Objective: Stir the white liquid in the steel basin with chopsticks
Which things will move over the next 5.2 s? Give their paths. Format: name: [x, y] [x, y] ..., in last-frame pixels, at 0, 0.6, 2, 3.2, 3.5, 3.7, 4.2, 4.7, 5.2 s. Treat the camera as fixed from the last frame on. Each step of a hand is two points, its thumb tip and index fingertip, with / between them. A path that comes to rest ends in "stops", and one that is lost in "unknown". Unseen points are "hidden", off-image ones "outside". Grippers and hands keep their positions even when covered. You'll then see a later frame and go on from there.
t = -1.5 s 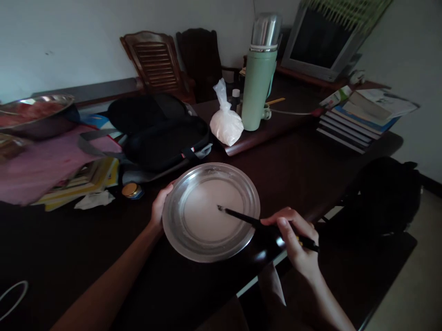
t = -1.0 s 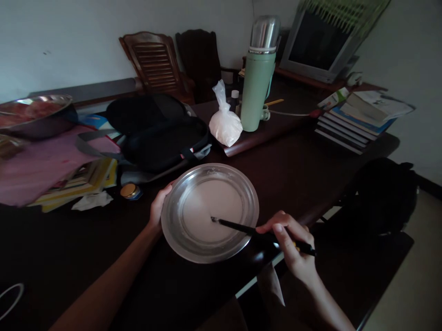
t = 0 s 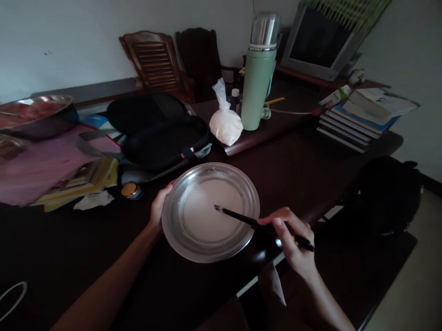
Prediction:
pair of black chopsticks: [264, 227] [250, 226] [262, 236] [257, 227] [268, 234] [267, 222] [273, 235] [251, 234] [258, 224]

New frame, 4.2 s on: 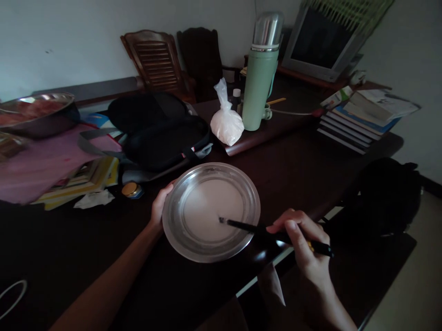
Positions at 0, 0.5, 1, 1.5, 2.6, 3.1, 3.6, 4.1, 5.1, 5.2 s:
pair of black chopsticks: [275, 235] [253, 234] [259, 223] [274, 230] [273, 230] [263, 233] [253, 227] [272, 225] [255, 228] [256, 221]
right hand: [279, 221]/[268, 227] [268, 226]/[258, 233] [269, 223]/[259, 227] [278, 219]/[267, 226] [276, 220]/[266, 226] [272, 221]/[262, 227] [267, 223]/[258, 229] [277, 218]/[266, 222] [268, 222]/[258, 227] [266, 221]/[257, 223]

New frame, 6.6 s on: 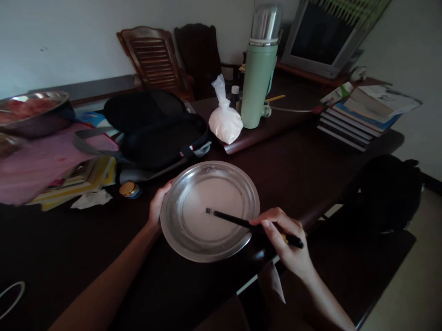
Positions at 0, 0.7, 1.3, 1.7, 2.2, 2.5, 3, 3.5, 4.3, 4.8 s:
pair of black chopsticks: [254, 227] [259, 231] [273, 225] [272, 226] [259, 231] [271, 229] [258, 230] [257, 221] [261, 222] [268, 230]
right hand: [268, 222]/[258, 226] [271, 220]/[261, 227] [277, 216]/[266, 221] [277, 216]/[267, 220] [270, 220]/[259, 227] [276, 217]/[266, 222] [268, 222]/[259, 227] [268, 221]/[258, 223] [269, 221]/[259, 224] [273, 220]/[263, 226]

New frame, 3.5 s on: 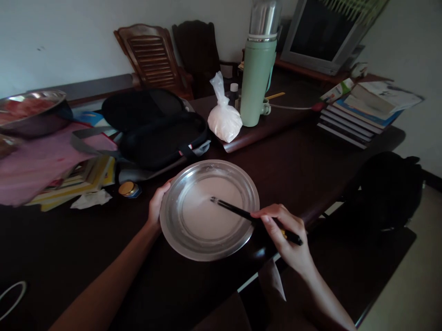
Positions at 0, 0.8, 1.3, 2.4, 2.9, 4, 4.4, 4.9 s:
pair of black chopsticks: [256, 220] [261, 220] [267, 229] [273, 229] [257, 230] [266, 231] [265, 231] [256, 224]
right hand: [267, 220]/[257, 222] [268, 220]/[259, 223] [273, 218]/[262, 225] [277, 217]/[266, 223] [270, 221]/[259, 227] [275, 219]/[265, 227] [274, 219]/[264, 226] [269, 220]/[259, 224]

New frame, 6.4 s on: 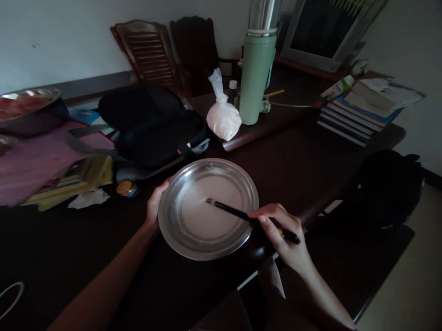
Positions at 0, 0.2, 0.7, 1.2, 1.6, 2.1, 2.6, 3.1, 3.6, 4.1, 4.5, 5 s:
pair of black chopsticks: [253, 220] [269, 231] [250, 228] [257, 218] [260, 217] [272, 225] [257, 228] [257, 219] [274, 227] [261, 230] [258, 228] [256, 218]
right hand: [266, 219]/[256, 222] [275, 217]/[264, 224] [264, 220]/[255, 227] [267, 216]/[259, 220] [269, 214]/[260, 218] [277, 214]/[266, 220] [269, 219]/[259, 225] [269, 217]/[259, 221] [278, 215]/[267, 222] [271, 218]/[261, 225] [270, 220]/[260, 225] [267, 216]/[258, 219]

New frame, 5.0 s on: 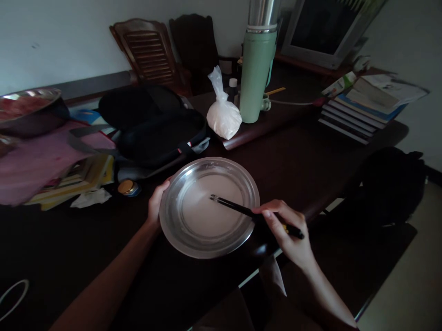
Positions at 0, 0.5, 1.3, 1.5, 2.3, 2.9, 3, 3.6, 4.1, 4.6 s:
pair of black chopsticks: [256, 216] [272, 225] [267, 227] [252, 219] [258, 219] [263, 230] [252, 222] [272, 228] [253, 225] [260, 217]
right hand: [267, 215]/[257, 217] [276, 213]/[266, 220] [272, 216]/[261, 222] [265, 218]/[255, 222] [270, 215]/[259, 219] [272, 217]/[260, 224] [266, 218]/[255, 222] [277, 215]/[266, 221] [266, 219]/[256, 224] [269, 216]/[260, 218]

